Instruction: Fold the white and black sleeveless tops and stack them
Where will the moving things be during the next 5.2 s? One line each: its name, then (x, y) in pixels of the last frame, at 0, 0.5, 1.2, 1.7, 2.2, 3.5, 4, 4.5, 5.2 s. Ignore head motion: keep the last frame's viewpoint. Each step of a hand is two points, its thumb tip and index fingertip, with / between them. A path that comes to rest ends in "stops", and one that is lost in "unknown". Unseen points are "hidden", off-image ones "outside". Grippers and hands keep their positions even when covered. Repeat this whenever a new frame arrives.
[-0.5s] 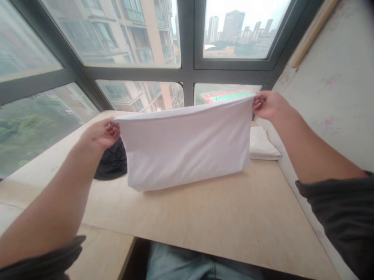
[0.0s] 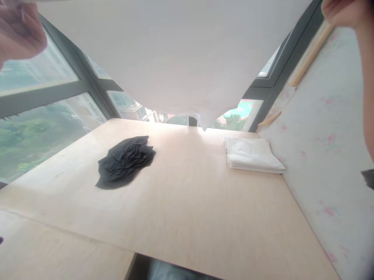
white sleeveless top with black lettering: (192, 163) (192, 167) (191, 194) (191, 197) (191, 197) (188, 197) (187, 196) (186, 195) (187, 189)
crumpled black top: (124, 162) (124, 162) (124, 162) (129, 159) (124, 158) (116, 160) stops

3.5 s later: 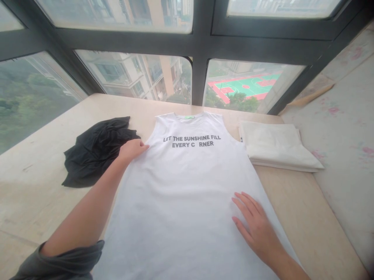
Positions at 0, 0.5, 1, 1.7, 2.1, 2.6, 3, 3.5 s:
white sleeveless top with black lettering: (190, 191) (189, 189) (188, 189) (189, 181) (186, 177) stops
left hand: (148, 146)/(143, 149) (148, 146)/(145, 144) (145, 146)/(143, 146) (158, 118)/(154, 117) (160, 115)/(156, 112) (179, 147)/(175, 137) (164, 125)/(160, 119) (179, 121)/(173, 116)

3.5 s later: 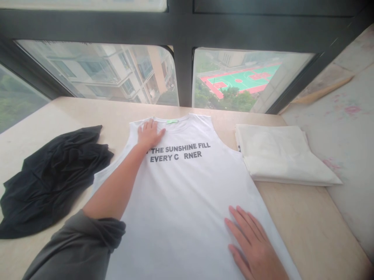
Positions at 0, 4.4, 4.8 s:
white sleeveless top with black lettering: (178, 196) (197, 239) (198, 237)
left hand: (164, 129)/(158, 122) outside outside
right hand: (234, 244)/(226, 223) (162, 206)/(158, 191) (159, 215)/(159, 194)

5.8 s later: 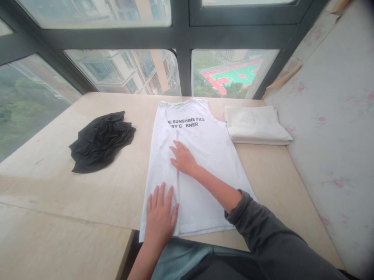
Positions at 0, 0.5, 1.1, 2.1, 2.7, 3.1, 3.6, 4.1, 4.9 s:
white sleeveless top with black lettering: (192, 166) (192, 166) (194, 166) (183, 170) (179, 171) (178, 167) (180, 165) stops
left hand: (174, 205)/(172, 189) (213, 221)/(217, 209) (254, 226)/(257, 206) (221, 219)/(229, 210) (195, 227)/(202, 226) (188, 224)/(192, 215) (175, 232)/(176, 232) (173, 233)/(178, 234) (174, 229)/(177, 222)
right hand: (171, 159)/(170, 147) (236, 183)/(235, 170) (256, 217)/(248, 206) (210, 127)/(213, 124) (193, 122)/(193, 117) (185, 131)/(182, 127) (175, 133)/(174, 129) (178, 132)/(176, 132) (181, 173)/(178, 172)

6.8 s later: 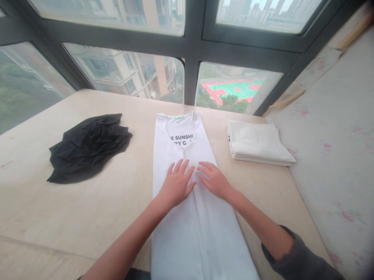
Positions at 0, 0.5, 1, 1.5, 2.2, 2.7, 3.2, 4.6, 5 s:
white sleeveless top with black lettering: (192, 191) (192, 191) (193, 178) (193, 176) (192, 189) (192, 189) (192, 189) (211, 238) (197, 194)
left hand: (195, 183)/(195, 169) (197, 168)/(196, 155) (197, 167)/(196, 155) (197, 168)/(195, 161) (192, 167)/(193, 157) (194, 279)/(197, 254) (199, 260)/(200, 231) outside (169, 182)/(168, 174)
right hand: (202, 177)/(196, 170) (193, 124)/(193, 119) (184, 121)/(184, 115) (159, 119)/(159, 119) (213, 171)/(206, 165) (211, 270)/(195, 251) (206, 244)/(194, 225) outside (226, 176)/(223, 167)

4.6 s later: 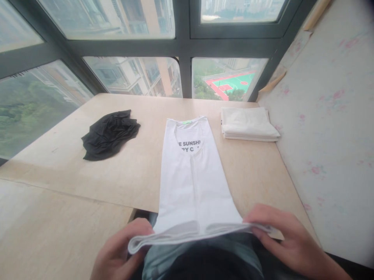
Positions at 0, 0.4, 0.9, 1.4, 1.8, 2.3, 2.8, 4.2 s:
white sleeveless top with black lettering: (194, 179) (193, 166) (192, 165) (190, 162) (191, 163) (191, 168) (190, 181) (207, 186)
left hand: (148, 225)/(148, 219) (169, 155)/(169, 151) (165, 157)/(163, 151) (174, 205)/(179, 194) (159, 200)/(169, 193) (159, 206)/(165, 202) (147, 169)/(147, 164) (196, 184)/(197, 171)
right hand: (253, 226)/(242, 221) (215, 150)/(214, 144) (216, 150)/(214, 144) (223, 199)/(212, 191) (229, 194)/(217, 190) (236, 196)/(226, 192) (235, 154)/(233, 144) (222, 177)/(218, 169)

